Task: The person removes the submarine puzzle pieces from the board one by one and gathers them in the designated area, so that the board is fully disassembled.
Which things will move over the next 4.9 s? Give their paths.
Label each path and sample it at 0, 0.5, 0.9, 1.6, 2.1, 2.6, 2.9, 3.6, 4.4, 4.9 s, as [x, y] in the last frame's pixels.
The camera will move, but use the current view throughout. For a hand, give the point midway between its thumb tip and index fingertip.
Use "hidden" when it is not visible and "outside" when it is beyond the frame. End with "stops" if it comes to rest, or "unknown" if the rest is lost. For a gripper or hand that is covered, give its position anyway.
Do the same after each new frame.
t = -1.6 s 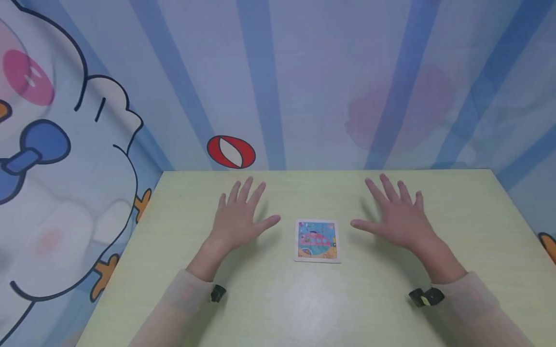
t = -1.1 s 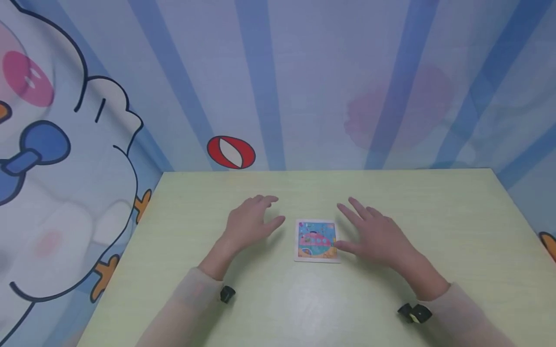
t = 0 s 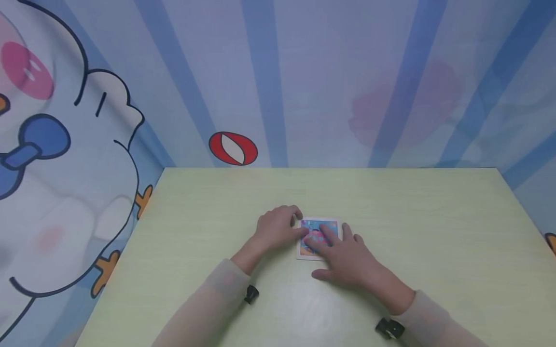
blue corner puzzle piece with pink spot: [307, 225] [305, 224] [308, 224] [283, 221] [246, 216] [239, 220] stops
left hand: [302, 220] [303, 221] [302, 218] [278, 212] [244, 208] [237, 211] [236, 210] [272, 209] [308, 221] [309, 224]
right hand: [306, 248] [306, 249] [306, 249] [306, 249] [306, 249] [306, 249] [307, 249] [318, 246] stops

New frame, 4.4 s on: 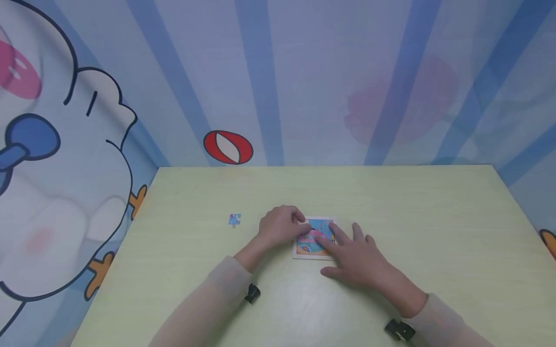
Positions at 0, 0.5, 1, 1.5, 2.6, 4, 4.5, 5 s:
blue edge puzzle piece with dark mark: [314, 225] [314, 225] [314, 225] [314, 225] [314, 225] [312, 221] [272, 211] [253, 215]
left hand: [304, 220] [306, 223] [306, 222] [306, 223] [306, 223] [303, 216] [265, 207] [247, 210]

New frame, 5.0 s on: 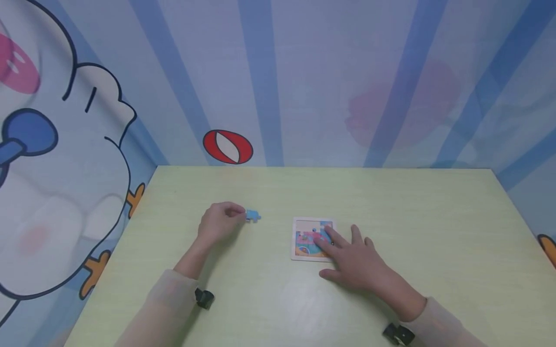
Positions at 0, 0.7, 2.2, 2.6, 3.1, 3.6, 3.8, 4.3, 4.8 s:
blue corner puzzle piece: [326, 225] [326, 225] [326, 225] [326, 225] [326, 225] [327, 226] [327, 226] [322, 222] [284, 217]
left hand: [246, 210] [248, 214] [318, 227] [318, 227] [318, 226] [319, 225] [319, 224] [314, 220] [279, 214]

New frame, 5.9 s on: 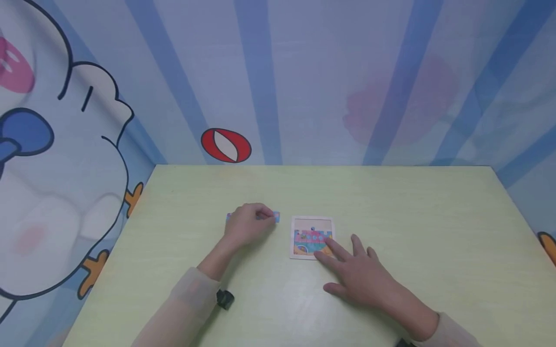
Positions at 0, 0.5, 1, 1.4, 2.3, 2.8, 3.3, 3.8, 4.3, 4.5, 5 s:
pink and blue submarine tail puzzle piece: [301, 236] [301, 236] [301, 236] [301, 236] [303, 235] [294, 234] [248, 231] [230, 236] stops
left hand: [274, 215] [290, 221] [296, 228] [296, 229] [296, 227] [287, 223] [245, 221] [229, 226] [228, 224] [235, 222] [271, 220]
right hand: [317, 261] [313, 260] [303, 260] stops

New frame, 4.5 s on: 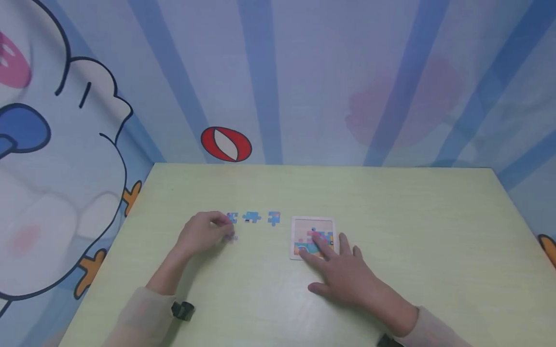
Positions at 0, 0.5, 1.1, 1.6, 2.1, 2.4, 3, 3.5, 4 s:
pink submarine body puzzle piece: [312, 235] [312, 235] [312, 235] [312, 235] [316, 235] [315, 235] [315, 234] [290, 233] [255, 234]
left hand: [235, 222] [271, 220] [305, 227] [309, 232] [309, 232] [309, 232] [309, 225] [287, 222] [256, 224]
right hand: [302, 260] [309, 260] [313, 260] stops

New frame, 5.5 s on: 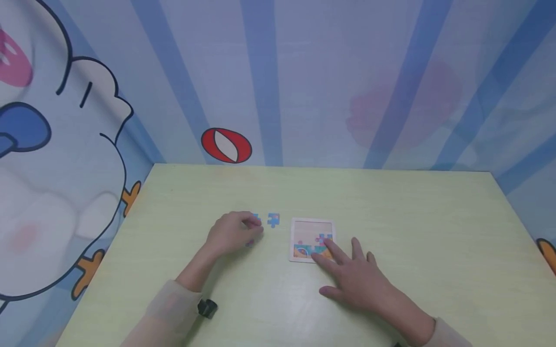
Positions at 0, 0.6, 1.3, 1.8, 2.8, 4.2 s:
blue and pink submarine nose puzzle piece: [324, 238] [324, 238] [324, 238] [326, 238] [298, 233] [273, 238]
left hand: [262, 224] [300, 226] [314, 235] [315, 235] [290, 227] [272, 232]

